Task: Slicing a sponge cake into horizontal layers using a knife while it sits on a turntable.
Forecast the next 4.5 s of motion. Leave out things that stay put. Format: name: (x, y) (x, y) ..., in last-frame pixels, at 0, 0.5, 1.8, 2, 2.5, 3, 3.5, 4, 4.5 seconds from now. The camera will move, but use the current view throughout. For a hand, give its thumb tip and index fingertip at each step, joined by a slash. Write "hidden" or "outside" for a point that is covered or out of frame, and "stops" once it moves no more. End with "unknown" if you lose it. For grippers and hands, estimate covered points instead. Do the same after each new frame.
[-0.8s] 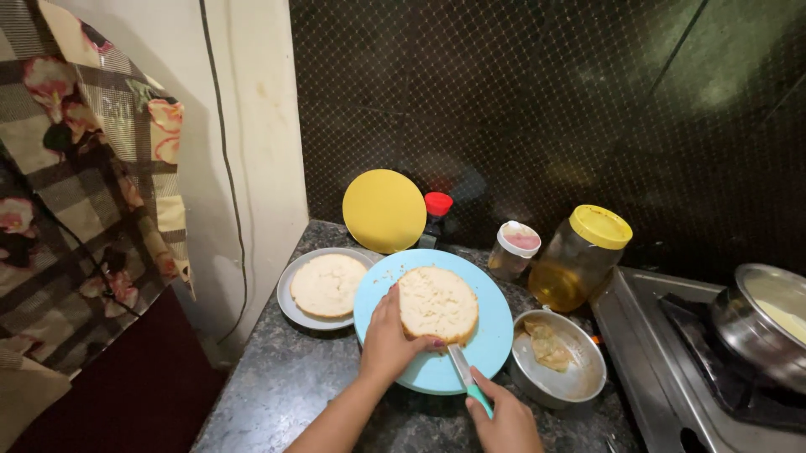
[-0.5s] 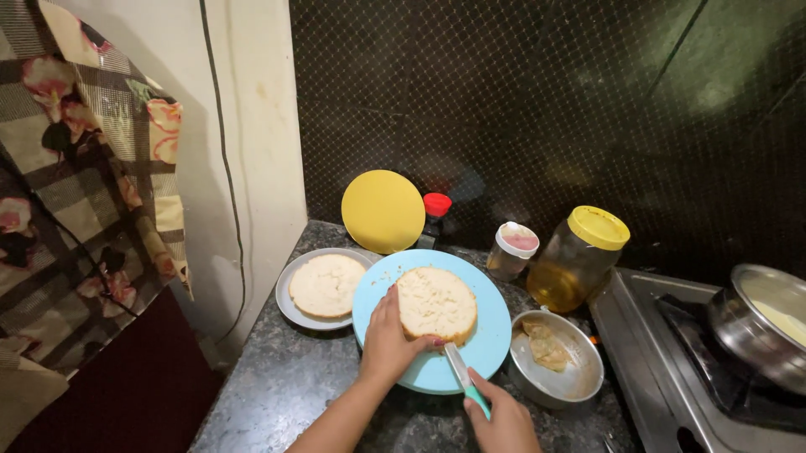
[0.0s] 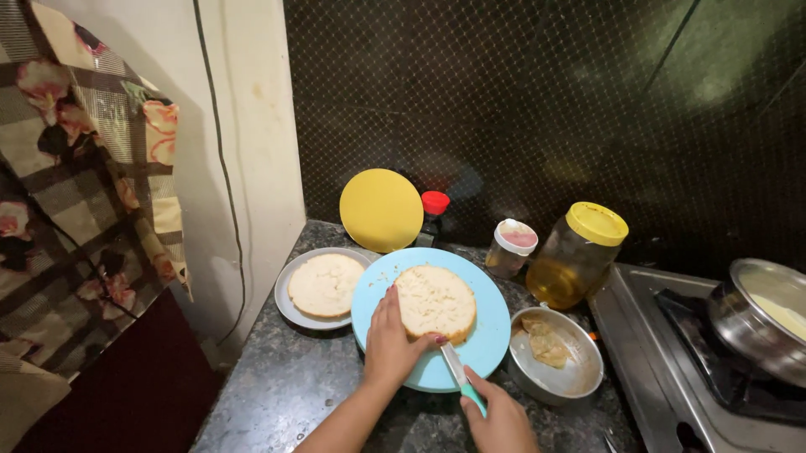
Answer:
left hand: (441, 341)/(390, 286) (442, 339)/(388, 290) (428, 346)/(384, 275) (419, 347)/(396, 265) (422, 348)/(396, 270) (425, 345)/(396, 272) stops
right hand: (465, 404)/(468, 371) (461, 404)/(463, 369) (460, 383)/(471, 359) (459, 363)/(465, 350) (464, 363)/(460, 353) (458, 365)/(456, 344) (460, 378)/(458, 357) (458, 383)/(456, 362) (457, 388)/(453, 363)

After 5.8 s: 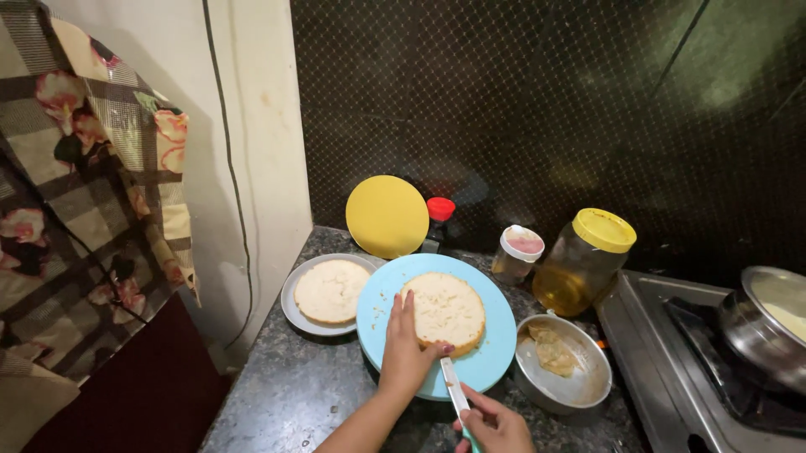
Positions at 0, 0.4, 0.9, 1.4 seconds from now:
knife with teal handle: (460, 403) (473, 394) (471, 394) (467, 387)
left hand: (450, 349)/(407, 291) (437, 347)/(398, 290) (424, 347)/(400, 277) (431, 343)/(397, 280)
right hand: (464, 413)/(461, 387) (476, 400)/(471, 375) (471, 393)/(471, 373) (465, 384)/(464, 364)

